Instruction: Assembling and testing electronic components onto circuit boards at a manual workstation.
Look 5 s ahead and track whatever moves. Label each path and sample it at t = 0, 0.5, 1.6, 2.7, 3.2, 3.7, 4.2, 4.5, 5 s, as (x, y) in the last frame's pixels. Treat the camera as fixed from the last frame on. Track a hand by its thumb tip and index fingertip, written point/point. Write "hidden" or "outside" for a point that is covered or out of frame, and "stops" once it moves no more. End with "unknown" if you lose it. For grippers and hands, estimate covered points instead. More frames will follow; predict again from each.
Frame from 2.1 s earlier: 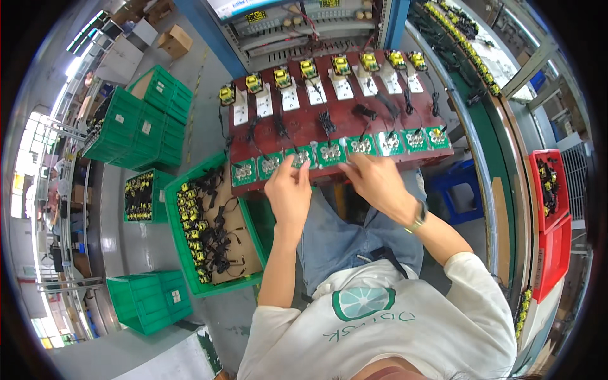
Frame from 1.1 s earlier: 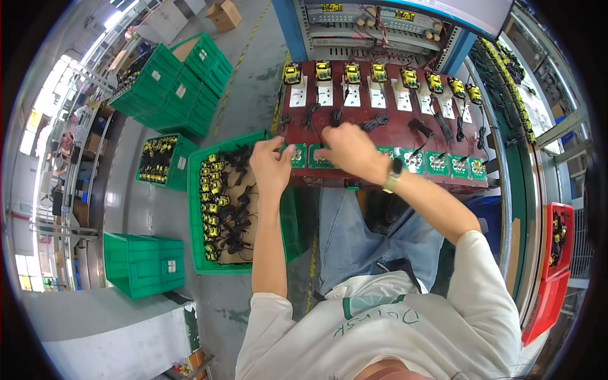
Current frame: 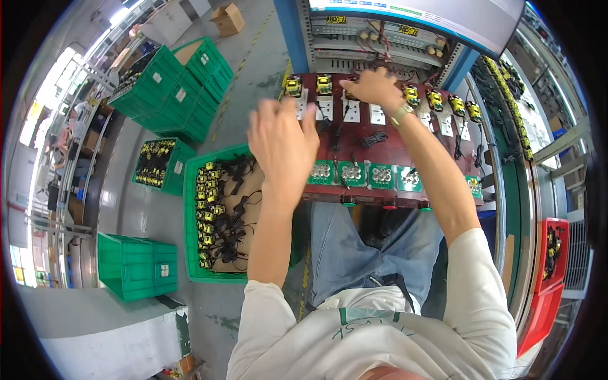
yellow circuit board with black cable: (293, 86) hidden (204, 268) (202, 268) (202, 268) (202, 268) hidden hidden hidden
yellow circuit board with black cable: (324, 85) hidden (203, 259) (209, 263) (209, 263) (209, 263) hidden hidden hidden
yellow circuit board with black cable: (351, 92) hidden (320, 232) (328, 264) (330, 260) (269, 267) (211, 270) (219, 271) (217, 272)
yellow circuit board with black cable: hidden hidden (358, 218) (346, 260) (345, 264) (284, 268) (308, 254) (301, 258) (289, 264)
left hand: (312, 115)/(297, 116) (366, 71)/(332, 65) (199, 246)/(213, 255) (249, 273)/(228, 270) (265, 260)/(264, 267) (274, 260)/(267, 251) (211, 267)/(206, 263) (212, 270)/(198, 265) (272, 252)/(252, 251)
right hand: (347, 83)/(366, 80) (395, 65)/(413, 68) (353, 216)/(353, 233) (338, 270)/(342, 271) (337, 269)/(337, 269) (266, 248)/(278, 255) (293, 248)/(300, 262) (267, 279)/(269, 281) (285, 268)/(278, 260)

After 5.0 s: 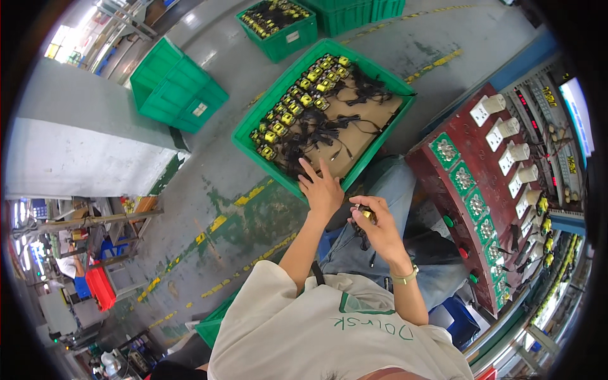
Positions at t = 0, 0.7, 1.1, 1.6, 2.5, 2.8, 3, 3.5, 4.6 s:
yellow circuit board with black cable: (364, 216) (344, 73) (377, 97) hidden hidden hidden hidden hidden hidden
yellow circuit board with black cable: hidden hidden hidden hidden hidden hidden hidden (491, 352) (473, 364)
yellow circuit board with black cable: hidden hidden hidden hidden hidden hidden hidden (476, 367) (455, 379)
left hand: (333, 180)/(318, 163) (347, 83)/(345, 86) (375, 90)/(373, 91) (369, 92)/(365, 73) (306, 234)/(307, 232) (301, 236)/(300, 235) (310, 240)/(306, 238) (456, 338)/(459, 335) (466, 375)/(474, 374)
right hand: (354, 215)/(353, 201) (358, 119)/(375, 97) (361, 229)/(366, 216) (391, 253)/(390, 245) (549, 279)/(543, 290) (544, 290)/(540, 299) (532, 308)/(529, 315) (479, 361)/(476, 370) (457, 376)/outside

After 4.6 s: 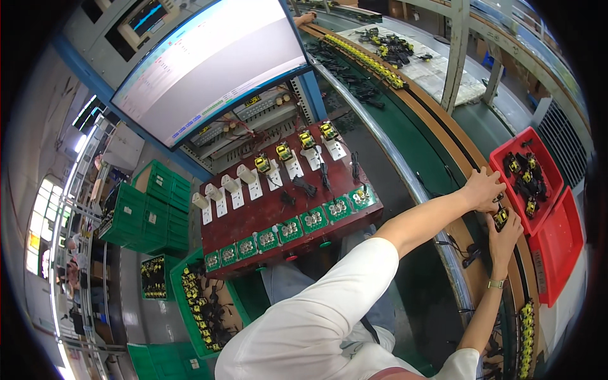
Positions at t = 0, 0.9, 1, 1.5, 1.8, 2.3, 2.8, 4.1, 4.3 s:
yellow circuit board with black cable: (488, 188) (188, 230) (191, 206) hidden hidden hidden hidden hidden hidden
yellow circuit board with black cable: (497, 199) (176, 234) (182, 211) (199, 186) (201, 189) (199, 193) (205, 192) (202, 196) (202, 196)
yellow circuit board with black cable: (500, 218) (244, 219) (210, 199) (214, 176) (215, 176) (216, 186) stops
yellow circuit board with black cable: (503, 225) (271, 209) (230, 190) hidden hidden hidden hidden (242, 162) (242, 162)
left hand: (495, 203)/(498, 186) (198, 234)/(200, 220) (198, 204)/(196, 198) (213, 183)/(205, 177) (217, 189)/(206, 181) (211, 198)/(201, 185) (212, 199)/(205, 184) (195, 178)/(197, 191) (198, 178)/(199, 191)
right hand: (494, 217)/(509, 207) (290, 224)/(280, 201) (229, 192)/(228, 188) (218, 178)/(231, 173) (218, 179)/(232, 171) (224, 191)/(222, 174) (225, 190)/(225, 173) (239, 162)/(245, 161) (243, 159)/(249, 159)

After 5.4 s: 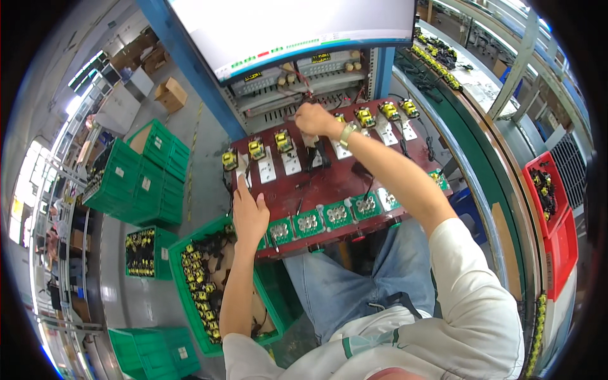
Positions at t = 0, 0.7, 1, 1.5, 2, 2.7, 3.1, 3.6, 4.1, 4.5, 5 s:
left hand: (258, 196)/(243, 175) (248, 194)/(254, 182) (263, 220)/(269, 202) (260, 236)/(265, 229) (262, 218)/(268, 207) (245, 212)/(245, 207) (234, 222)/(232, 216) (248, 230)/(246, 221) (248, 231)/(245, 221) (249, 232)/(245, 222) (253, 232)/(250, 226)
right hand: (303, 118)/(303, 124) (305, 117)/(311, 123) (302, 123)/(310, 122) (311, 178)/(321, 176) (276, 225)/(283, 230) (280, 220)/(284, 216) (315, 180)/(323, 179) (325, 186)/(327, 186) (346, 199)/(341, 189) (347, 206)/(340, 197) (348, 207)/(340, 197)

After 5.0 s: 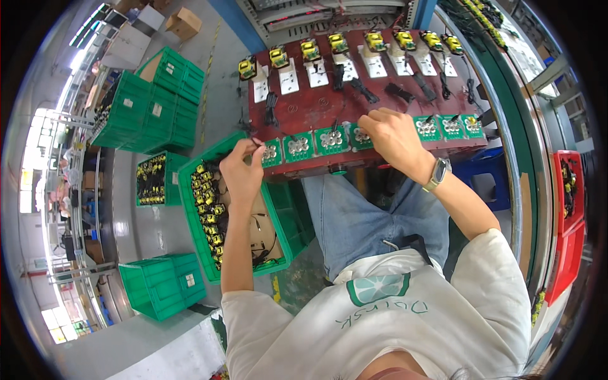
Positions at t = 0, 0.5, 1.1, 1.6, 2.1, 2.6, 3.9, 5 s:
yellow circuit board with black cable: (375, 42) (375, 42) (375, 42) (375, 42) (375, 42) (375, 42) (375, 42) (350, 50)
yellow circuit board with black cable: (452, 44) (452, 44) (452, 44) (452, 44) (452, 44) (452, 44) (452, 44) (435, 45)
left hand: (265, 153)/(262, 146) (330, 132)/(323, 127) (318, 135)/(320, 129) (320, 141)/(322, 133) (319, 140)/(320, 132) (334, 186)/(322, 183) (392, 123)/(387, 123) (414, 52)/(392, 33)
right hand: (372, 133)/(364, 121) (386, 224)/(383, 218) (383, 236)/(381, 232) (380, 241)/(378, 239) (377, 244)/(375, 240) (384, 243)/(382, 240) (418, 123)/(425, 122) (430, 53)/(430, 42)

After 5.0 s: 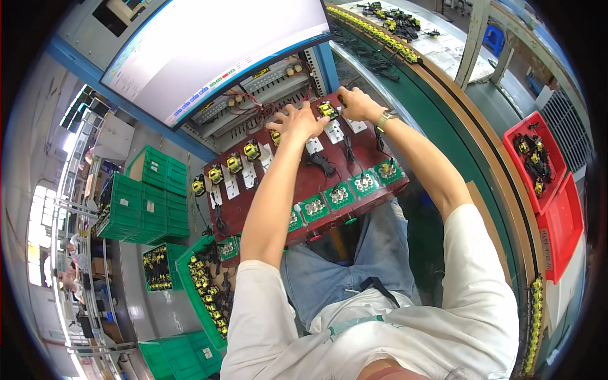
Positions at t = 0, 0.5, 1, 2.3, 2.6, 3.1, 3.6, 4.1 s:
yellow circuit board with black cable: (279, 134) (286, 132) hidden (218, 240) stops
yellow circuit board with black cable: hidden hidden hidden (199, 352) (212, 317) (191, 263) (238, 243) (235, 247)
yellow circuit board with black cable: (344, 100) (380, 70) hidden hidden hidden hidden hidden hidden
left hand: (322, 120)/(303, 108) (314, 114)/(292, 114) (320, 54)/(292, 55) (196, 349)/(197, 346) (208, 319)/(210, 319) (191, 264)/(183, 262) (238, 246)/(227, 234) (210, 257)/(199, 256)
right hand: (341, 110)/(340, 98) (365, 73)/(363, 63) (442, 55)/(430, 47) (407, 97)/(406, 96) (402, 256)/(385, 243) (363, 301)/(359, 294) (351, 304)/(349, 299) (350, 304)/(341, 298)

